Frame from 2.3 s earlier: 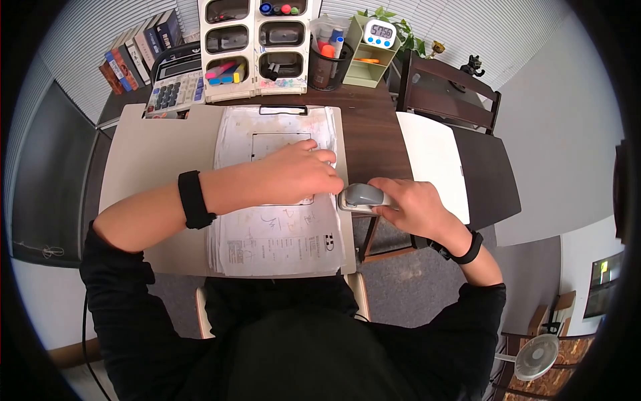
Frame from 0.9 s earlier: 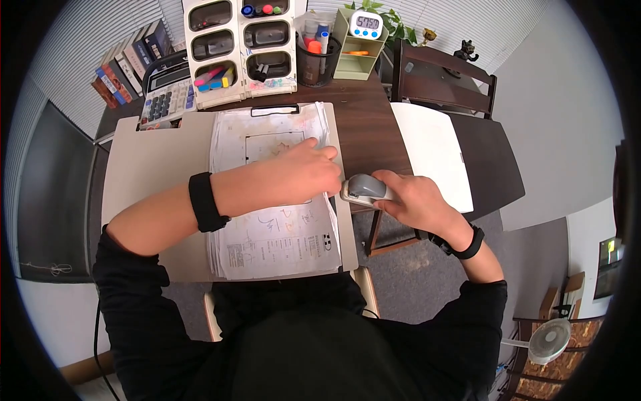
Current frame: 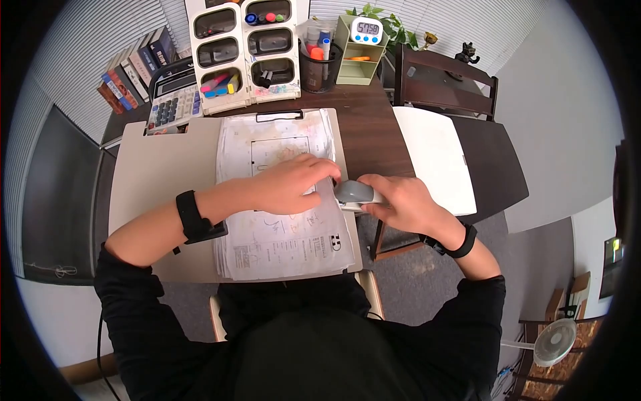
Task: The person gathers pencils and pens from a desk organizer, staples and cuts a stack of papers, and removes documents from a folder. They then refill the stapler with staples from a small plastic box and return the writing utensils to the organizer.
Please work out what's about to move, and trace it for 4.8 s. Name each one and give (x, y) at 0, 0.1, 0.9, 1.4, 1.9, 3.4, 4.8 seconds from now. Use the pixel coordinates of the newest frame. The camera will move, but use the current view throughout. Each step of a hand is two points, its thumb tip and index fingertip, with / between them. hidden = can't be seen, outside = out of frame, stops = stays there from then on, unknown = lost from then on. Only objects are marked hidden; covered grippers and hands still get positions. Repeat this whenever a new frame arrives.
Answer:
grey and white stapler: (361, 195) (361, 194) (360, 187) (357, 186) (358, 188) (362, 184) (371, 181)
left hand: (316, 198)/(335, 181) (324, 200)/(339, 177) (334, 213)/(344, 177) (336, 213)/(345, 168) (338, 214)/(342, 171) (343, 202)/(333, 176) (336, 184)/(335, 181)
right hand: (369, 208)/(363, 181) (369, 206)/(364, 179) (375, 196)/(361, 175) (374, 191)/(356, 171) (372, 196)/(347, 174) (369, 196)/(350, 170) (379, 192)/(363, 166)

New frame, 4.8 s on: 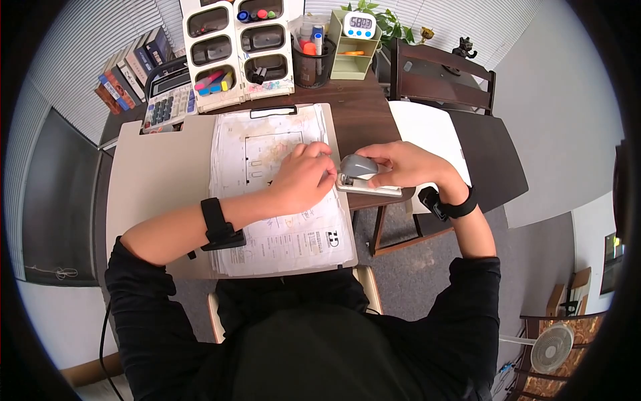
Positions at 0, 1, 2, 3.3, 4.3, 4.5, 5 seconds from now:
left hand: (330, 179)/(328, 176) (330, 172)/(330, 166) (335, 157)/(332, 154) (348, 120)/(345, 118) (322, 220)/(335, 221) (320, 223)/(327, 220) (312, 221)/(315, 219)
right hand: (373, 186)/(357, 160) (384, 189)/(371, 161) (384, 189)/(373, 160) (384, 189)/(371, 160) (384, 189)/(372, 159) (384, 189)/(372, 159) (363, 193)/(348, 166)

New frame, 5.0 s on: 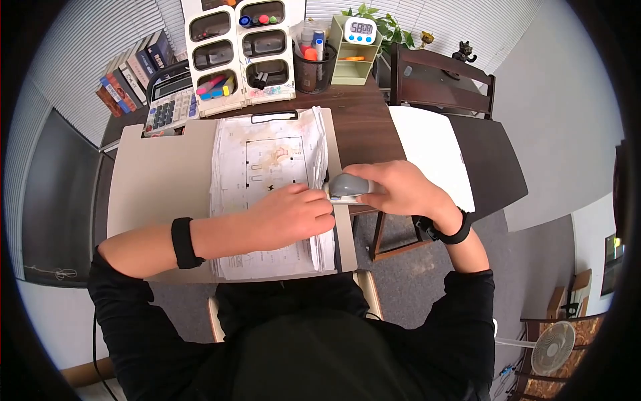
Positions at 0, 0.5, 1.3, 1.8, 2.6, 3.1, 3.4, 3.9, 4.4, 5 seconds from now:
grey and white stapler: (355, 188) (352, 184) (344, 180) (341, 181) (328, 187) (329, 185) (336, 183) (351, 175) (359, 156) (359, 154)
stack of printed papers: (272, 193) (276, 195) (274, 194) (271, 193) (268, 178) (272, 188) stops
left hand: (313, 226)/(315, 224) (313, 234)/(327, 206) (314, 233)/(332, 207) (322, 193)/(313, 178) (320, 184)/(308, 180) (324, 186)/(305, 178) (326, 173)/(311, 176) (312, 190)/(318, 181) (316, 196)/(320, 193) (315, 220)/(324, 219)
right hand: (364, 199)/(348, 172) (362, 193)/(343, 171) (357, 191)/(334, 165) (347, 188)/(328, 167) (315, 168)/(325, 174) (315, 156)/(326, 169) (325, 178)/(330, 170) (343, 187)/(342, 161) (358, 165)/(363, 140) (356, 162)/(361, 140)

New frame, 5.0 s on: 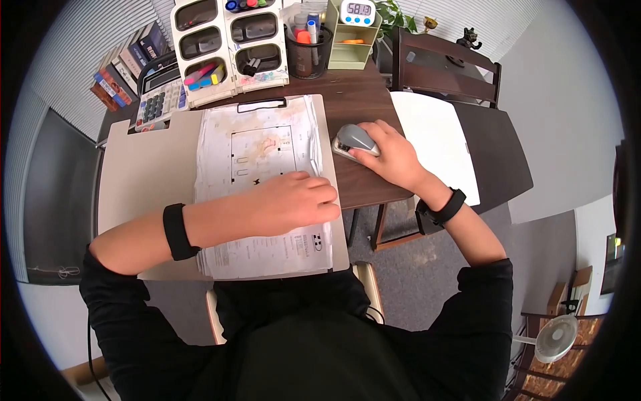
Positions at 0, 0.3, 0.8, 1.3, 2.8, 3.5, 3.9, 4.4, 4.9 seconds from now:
grey and white stapler: (358, 143) (357, 144) (358, 143) (358, 143) (358, 174) (356, 174) (359, 180) (346, 181) (342, 187)
left hand: (309, 216)/(319, 215) (291, 215)/(295, 212) (291, 213)/(305, 212) (290, 215)/(296, 213) (278, 191)/(289, 193) (277, 191)/(288, 193) (277, 192)/(289, 194) (298, 203)/(305, 193) (319, 210)/(311, 178)
right hand: (354, 152)/(360, 128) (355, 152)/(361, 129) (355, 152)/(358, 130) (354, 152)/(359, 130) (346, 163)/(340, 160) (343, 162)/(338, 164) (348, 161)/(333, 162) (344, 191)/(335, 159) (350, 198)/(335, 170)

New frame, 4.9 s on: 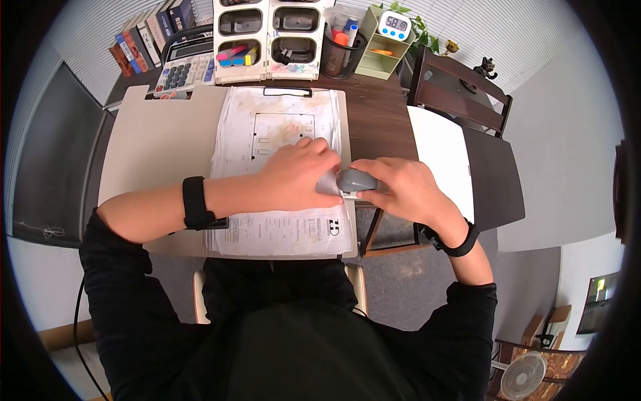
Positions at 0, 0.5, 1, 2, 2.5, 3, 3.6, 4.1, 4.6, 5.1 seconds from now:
grey and white stapler: (360, 183) (356, 187) (351, 182) (357, 183) (357, 178) (357, 177) (368, 176) (366, 197) (348, 206) (354, 204)
left hand: (333, 203)/(331, 171) (341, 208)/(334, 170) (346, 193)/(333, 167) (343, 197)/(335, 171) (339, 200)/(335, 170) (341, 188)/(337, 176) (342, 192)/(341, 177) (326, 200)/(341, 175) (323, 200)/(337, 179) (327, 211)/(327, 181)
right hand: (365, 195)/(356, 166) (362, 197)/(350, 170) (336, 151)/(338, 147) (341, 149)/(342, 149) (348, 182)/(349, 164) (346, 187)/(347, 161) (362, 177)/(365, 152) (361, 206)/(362, 175) (340, 217)/(335, 191) (328, 217)/(350, 195)

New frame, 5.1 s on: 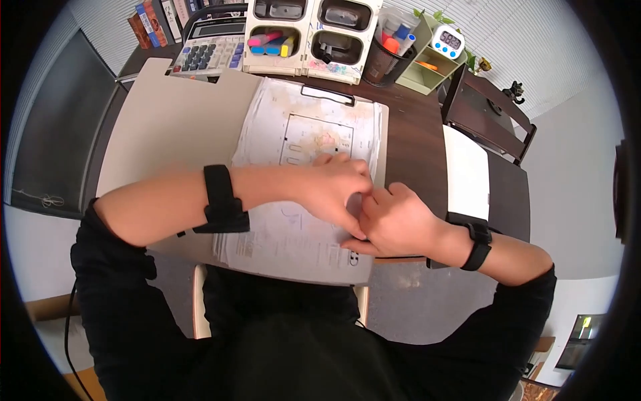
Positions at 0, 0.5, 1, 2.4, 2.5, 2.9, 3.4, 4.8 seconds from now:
grey and white stapler: (385, 234) (389, 231) (392, 228) (451, 203) (450, 206) (448, 182) (434, 154) (434, 159)
left hand: (355, 237)/(357, 202) (353, 234)/(365, 195) (379, 215)/(370, 201) (373, 208)/(368, 200) (370, 208)/(369, 197) (370, 207)/(369, 198) (356, 220)/(366, 202) (351, 196)/(363, 193)
right hand: (354, 241)/(380, 222) (352, 232)/(376, 222) (383, 239)/(400, 214) (422, 215)/(441, 181) (421, 215)/(442, 182) (424, 196)/(457, 161) (424, 174)/(449, 131) (432, 79)/(435, 62)

